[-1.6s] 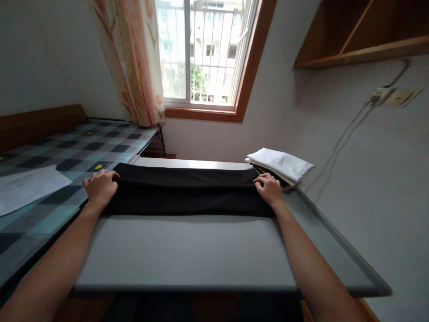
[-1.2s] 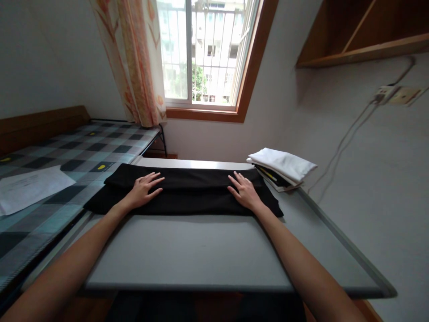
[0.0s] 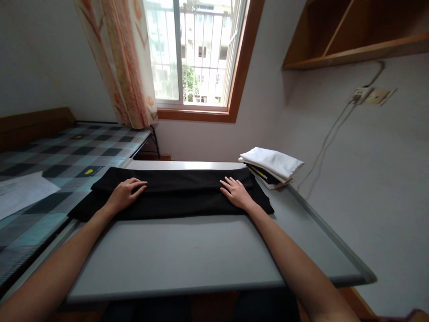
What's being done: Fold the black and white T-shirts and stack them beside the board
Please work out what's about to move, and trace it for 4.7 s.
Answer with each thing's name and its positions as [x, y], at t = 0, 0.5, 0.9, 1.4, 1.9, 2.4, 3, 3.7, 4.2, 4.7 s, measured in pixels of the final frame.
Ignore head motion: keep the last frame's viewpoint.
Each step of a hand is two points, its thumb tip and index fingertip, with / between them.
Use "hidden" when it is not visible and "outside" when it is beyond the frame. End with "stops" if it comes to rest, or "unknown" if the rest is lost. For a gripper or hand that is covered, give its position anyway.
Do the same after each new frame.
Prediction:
left hand: [145, 188]/[147, 184] [140, 188]/[139, 180] [136, 184]/[133, 176] [138, 184]/[138, 175] [151, 193]/[153, 182] unknown

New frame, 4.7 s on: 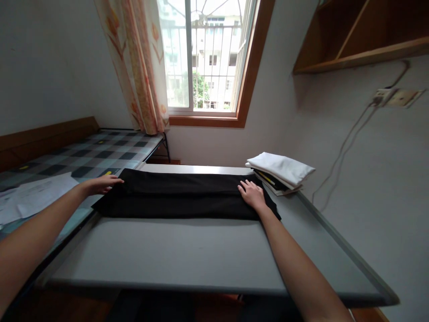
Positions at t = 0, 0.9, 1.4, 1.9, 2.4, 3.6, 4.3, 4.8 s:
black T-shirt: [192, 195] [205, 195] [207, 196] [208, 196] [207, 196] [208, 196] [208, 195] [201, 195]
left hand: [129, 179]/[121, 181] [185, 184]/[185, 178] [191, 189]/[191, 183] [198, 184]/[195, 182] [197, 189]/[198, 183] stops
right hand: [239, 187]/[241, 182] [239, 187]/[240, 182] [239, 187]/[241, 182] [239, 187]/[241, 182] [221, 191]/[222, 181] [250, 183]/[252, 184] unknown

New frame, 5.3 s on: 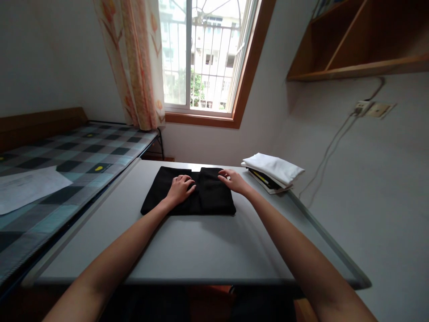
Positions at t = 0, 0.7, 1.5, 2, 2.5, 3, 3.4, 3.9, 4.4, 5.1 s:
left hand: [196, 186]/[195, 184] [210, 208]/[214, 200] [207, 211]/[209, 207] [205, 211]/[206, 209] [209, 199]/[208, 195] [207, 199]/[210, 187] [194, 192]/[188, 188] [190, 192]/[191, 188] [192, 187]/[192, 188] [198, 190]/[197, 184]
right hand: [217, 177]/[216, 174] [231, 206]/[226, 195] [211, 171]/[210, 168] [206, 170]/[206, 169] [205, 169]/[205, 166] [206, 183]/[209, 177] [213, 189]/[214, 181] [212, 191]/[213, 183] [219, 185]/[222, 179] [223, 181]/[222, 188]

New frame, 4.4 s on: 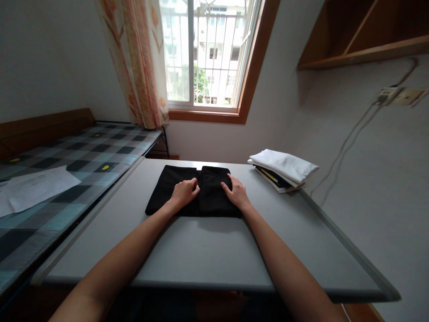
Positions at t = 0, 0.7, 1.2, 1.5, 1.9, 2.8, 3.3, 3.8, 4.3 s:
black T-shirt: [197, 191] [197, 192] [209, 192] [234, 190] [217, 189] [212, 189] stops
left hand: [197, 186]/[196, 187] [203, 189]/[202, 182] [205, 186]/[204, 182] [202, 183]/[203, 182] [195, 174]/[201, 179] [196, 182]/[196, 176] [198, 183]/[197, 176] [205, 191]/[208, 179] [203, 189]/[206, 179]
right hand: [224, 183]/[227, 177] [228, 180]/[227, 186] [236, 184]/[238, 184] [258, 175]/[264, 177] [224, 162]/[225, 161] [224, 186]/[223, 176] [221, 188]/[219, 179] [220, 189]/[216, 179] [221, 213]/[214, 195]

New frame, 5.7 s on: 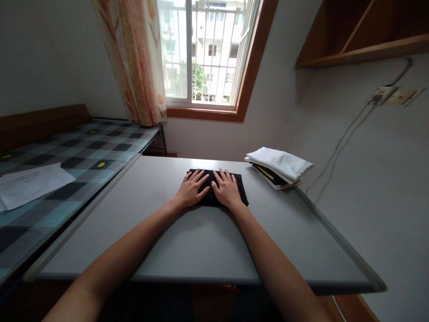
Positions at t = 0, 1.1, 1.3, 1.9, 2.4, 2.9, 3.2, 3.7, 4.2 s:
black T-shirt: [214, 188] [215, 188] [215, 189] [215, 189] [214, 189] [217, 189] [217, 189] [219, 185] [217, 178]
left hand: [209, 187]/[210, 176] [210, 182]/[211, 172] [210, 182]/[210, 172] [210, 182]/[211, 173] [211, 181]/[211, 172] [225, 208]/[224, 193] [218, 209]/[222, 194] [218, 195]/[220, 188] [217, 185]/[220, 176]

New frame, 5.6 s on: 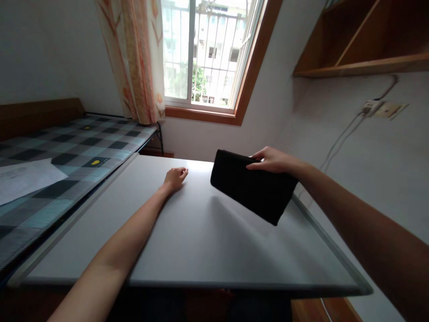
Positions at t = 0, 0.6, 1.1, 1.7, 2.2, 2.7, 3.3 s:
black T-shirt: [253, 185] [286, 165] stops
left hand: [187, 169]/[186, 175] [190, 176]/[188, 181] [189, 177]/[189, 179] [200, 183]/[196, 176] unknown
right hand: [248, 165]/[251, 165] [274, 167]/[275, 163] [270, 166]/[273, 162] [223, 183]/[226, 178] unknown

